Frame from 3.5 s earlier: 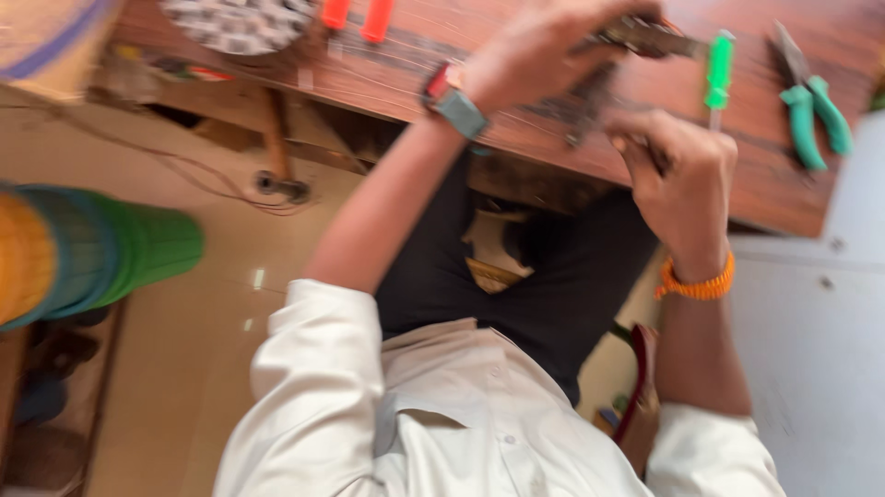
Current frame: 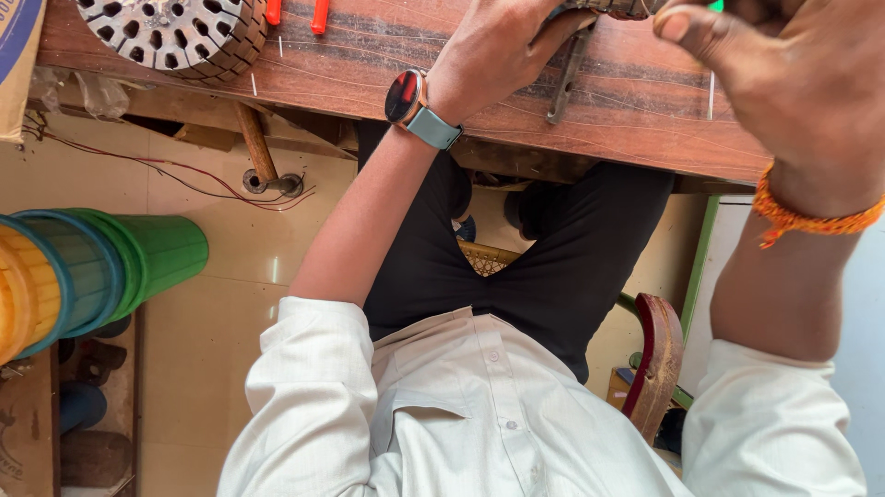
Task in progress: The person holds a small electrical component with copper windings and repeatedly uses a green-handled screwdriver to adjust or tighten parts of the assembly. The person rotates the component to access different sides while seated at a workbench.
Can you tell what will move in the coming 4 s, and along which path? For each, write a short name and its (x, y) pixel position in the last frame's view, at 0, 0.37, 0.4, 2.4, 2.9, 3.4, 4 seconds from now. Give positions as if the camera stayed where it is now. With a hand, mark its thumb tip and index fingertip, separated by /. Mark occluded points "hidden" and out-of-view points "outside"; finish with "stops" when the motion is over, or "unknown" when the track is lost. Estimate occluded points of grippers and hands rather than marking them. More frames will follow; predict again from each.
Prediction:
metal stator with copper windings: hidden outside outside outside outside outside (610, 2)
right hand: (670, 50)/(674, 42) (595, 80)/(594, 84) (592, 79)/(591, 83) unknown

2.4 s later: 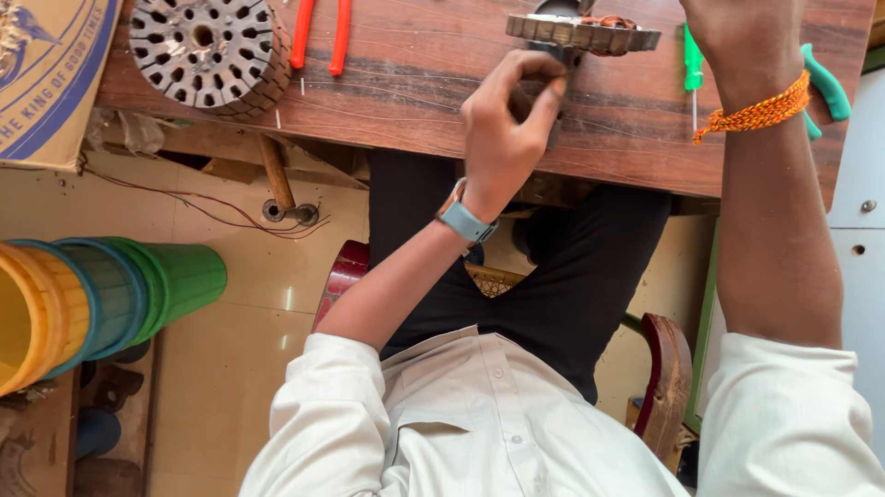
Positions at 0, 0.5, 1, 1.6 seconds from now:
metal stator with copper windings: (582, 33) (594, 36) (606, 39) (596, 43)

